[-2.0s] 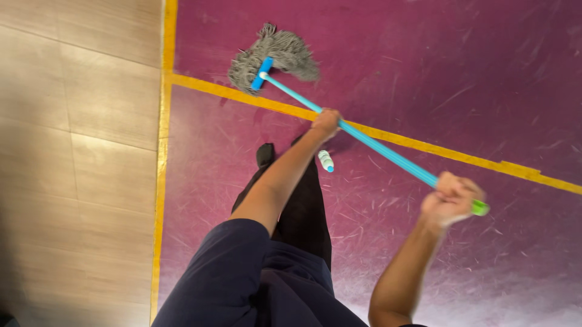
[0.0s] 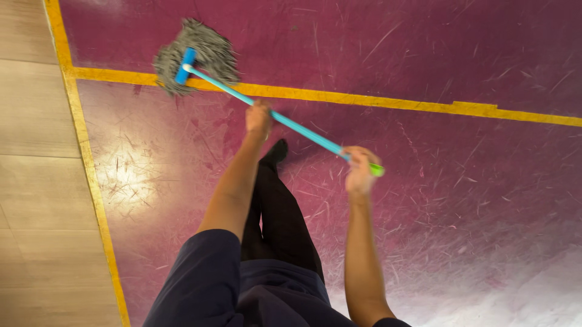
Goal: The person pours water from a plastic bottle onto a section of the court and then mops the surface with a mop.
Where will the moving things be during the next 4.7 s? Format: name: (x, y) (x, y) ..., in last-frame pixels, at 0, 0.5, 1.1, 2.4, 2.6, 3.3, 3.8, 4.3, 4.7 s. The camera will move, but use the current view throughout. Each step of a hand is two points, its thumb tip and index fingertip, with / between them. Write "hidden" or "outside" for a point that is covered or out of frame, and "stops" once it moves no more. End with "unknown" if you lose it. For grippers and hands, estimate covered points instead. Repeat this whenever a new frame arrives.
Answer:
string mop with blue handle: (235, 94) (239, 109) (276, 171) outside outside outside outside outside hidden
left hand: (268, 115)/(272, 111) (282, 119)/(282, 119) (325, 149)/(337, 146) (358, 23)/(331, 24) outside outside outside outside unknown
right hand: (358, 155)/(354, 154) (349, 189)/(342, 202) outside (335, 74)/(343, 53) outside outside outside outside unknown

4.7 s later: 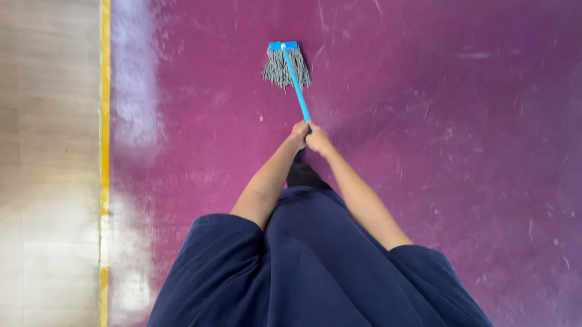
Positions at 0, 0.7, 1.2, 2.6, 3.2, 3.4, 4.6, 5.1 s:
string mop with blue handle: (296, 84) outside outside (297, 99) (274, 188) (273, 227) outside outside
left hand: (311, 116)/(315, 116) (323, 32)/(327, 34) outside (328, 117)/(321, 118) (295, 200)/(296, 193) (293, 233)/(295, 225) outside outside
right hand: (309, 133)/(309, 117) (320, 44)/(328, 37) outside (311, 130)/(318, 128) (275, 223)/(277, 226) (279, 260)/(279, 262) outside outside

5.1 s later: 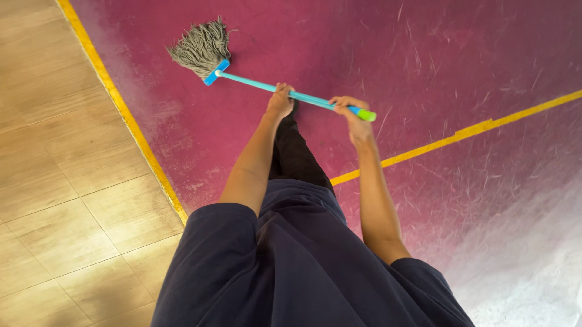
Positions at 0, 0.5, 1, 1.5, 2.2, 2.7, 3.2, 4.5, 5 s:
string mop with blue handle: (259, 85) (294, 102) (250, 126) (314, 120) (330, 163) (237, 221) (310, 202) (239, 252) (308, 230)
left hand: (294, 96)/(295, 89) (326, 115)/(323, 113) (280, 134)/(277, 129) (333, 130)/(337, 124) (365, 173)/(363, 171) (265, 214)/(262, 211) (334, 197)/(336, 196) (264, 235)/(259, 226) (329, 209)/(332, 207)
right hand: (336, 109)/(340, 111) (369, 119)/(374, 135) (337, 137)/(341, 143) (424, 140)/(426, 143) (446, 211)/(449, 223) (313, 253)/(315, 256) (401, 254)/(401, 261) (306, 257)/(304, 259) (394, 255)/(391, 258)

